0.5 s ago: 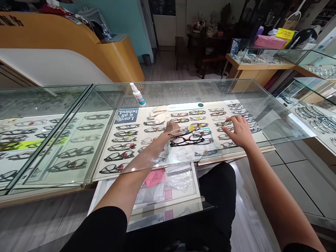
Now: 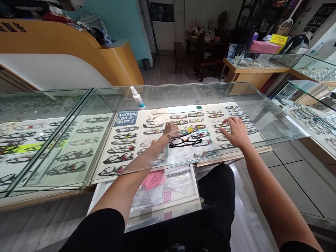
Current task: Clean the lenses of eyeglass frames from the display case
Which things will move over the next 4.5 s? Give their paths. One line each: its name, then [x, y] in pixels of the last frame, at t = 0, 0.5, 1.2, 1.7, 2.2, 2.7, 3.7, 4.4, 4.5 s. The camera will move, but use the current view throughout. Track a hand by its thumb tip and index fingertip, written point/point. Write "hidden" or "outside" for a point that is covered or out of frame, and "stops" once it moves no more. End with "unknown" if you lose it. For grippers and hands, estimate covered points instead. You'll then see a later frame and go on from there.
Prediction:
dark slim eyeglasses with yellow tag: [182, 131] [184, 149] [193, 208] [192, 121] [188, 131] stops
brown thin-rimmed eyeglasses: hidden hidden [191, 191] [189, 113] [190, 118] [190, 119] [189, 118] [184, 122] [184, 122]
beige cleaning cloth: [159, 115] [159, 115] [159, 115] hidden hidden hidden hidden [152, 122] [148, 123]

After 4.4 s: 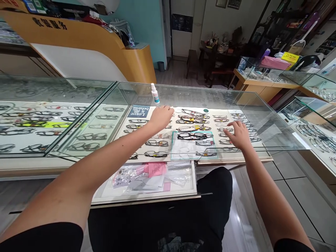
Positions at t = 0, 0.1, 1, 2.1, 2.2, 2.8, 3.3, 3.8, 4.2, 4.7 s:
beige cleaning cloth: [165, 114] [163, 115] [144, 120] stops
left hand: [171, 114]/[173, 116] [168, 116]/[171, 117] [135, 149]/[139, 144] [166, 149]/[165, 128] [166, 144]/[165, 126] [167, 147]/[171, 131] [171, 161]/[172, 137] [174, 168]/[172, 138] [173, 172]/[171, 145] [170, 150]/[169, 144]
right hand: [225, 129]/[227, 127] [225, 129]/[227, 127] [221, 138]/[223, 140] [232, 122]/[236, 119] stops

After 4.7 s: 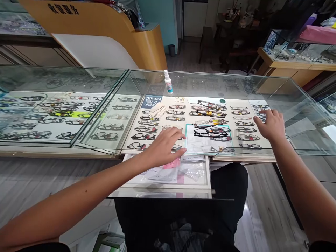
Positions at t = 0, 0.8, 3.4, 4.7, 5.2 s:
black oval eyeglasses with yellow tag: hidden hidden [203, 109] [215, 97] [210, 98]
pinkish thin-framed eyeglasses: hidden hidden [203, 105] [216, 82] [211, 88]
left hand: [185, 146]/[184, 139] [165, 160]/[166, 139] [199, 114]/[199, 115] [214, 96]/[206, 96] [213, 100]/[206, 97]

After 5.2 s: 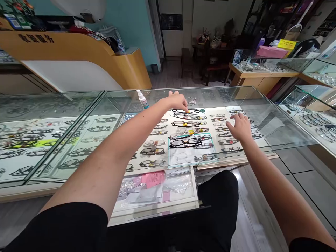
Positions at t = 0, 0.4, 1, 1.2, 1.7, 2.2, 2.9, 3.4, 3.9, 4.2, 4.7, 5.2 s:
beige cleaning cloth: hidden hidden hidden hidden hidden hidden [128, 130] [153, 118] [158, 122] [156, 139] [151, 165] [157, 149]
left hand: [190, 112]/[184, 110] [187, 106]/[186, 102] [185, 102]/[188, 100] [184, 103]/[188, 100] [185, 105]/[188, 102] [177, 107]/[177, 109] [130, 139]/[133, 128] [152, 117]/[155, 120] [166, 125]/[164, 116] [168, 156]/[165, 132] [165, 203]/[165, 157] [169, 170]/[167, 141]

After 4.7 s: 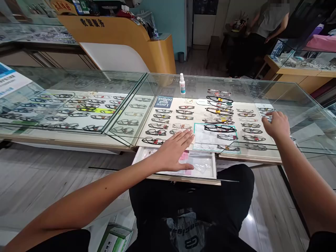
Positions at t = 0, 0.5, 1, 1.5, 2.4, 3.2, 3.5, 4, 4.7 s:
two black eyeglasses with yellow tags: [179, 137] [179, 137] [179, 137] [179, 137] [179, 137] [178, 138] [178, 140] [183, 169] [182, 121]
beige cleaning cloth: [180, 141] [185, 129] [167, 135] [175, 115] [149, 121] [140, 119] [140, 117] [140, 117] [137, 117]
left hand: [196, 169]/[196, 135] [201, 146]/[197, 123] [182, 160]/[182, 130] [191, 126]/[186, 110] [154, 125]/[155, 116] [145, 118]/[147, 113] stops
right hand: [263, 117]/[265, 116] [263, 117]/[264, 116] [262, 117]/[263, 115] [263, 118]/[263, 117] [189, 153]/[189, 154] [180, 139]/[181, 139] [179, 141]/[180, 142] [186, 169]/[188, 170] [184, 123]/[186, 125]

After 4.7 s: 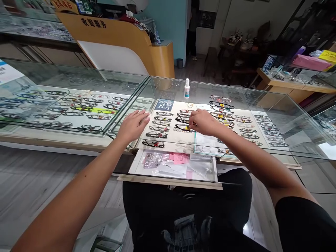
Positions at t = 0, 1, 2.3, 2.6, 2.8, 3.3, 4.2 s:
light wire-framed eyeglasses: hidden hidden hidden [180, 142] [177, 163] [187, 107] [190, 108]
right hand: [190, 126]/[190, 128] [171, 162]/[171, 162] unknown

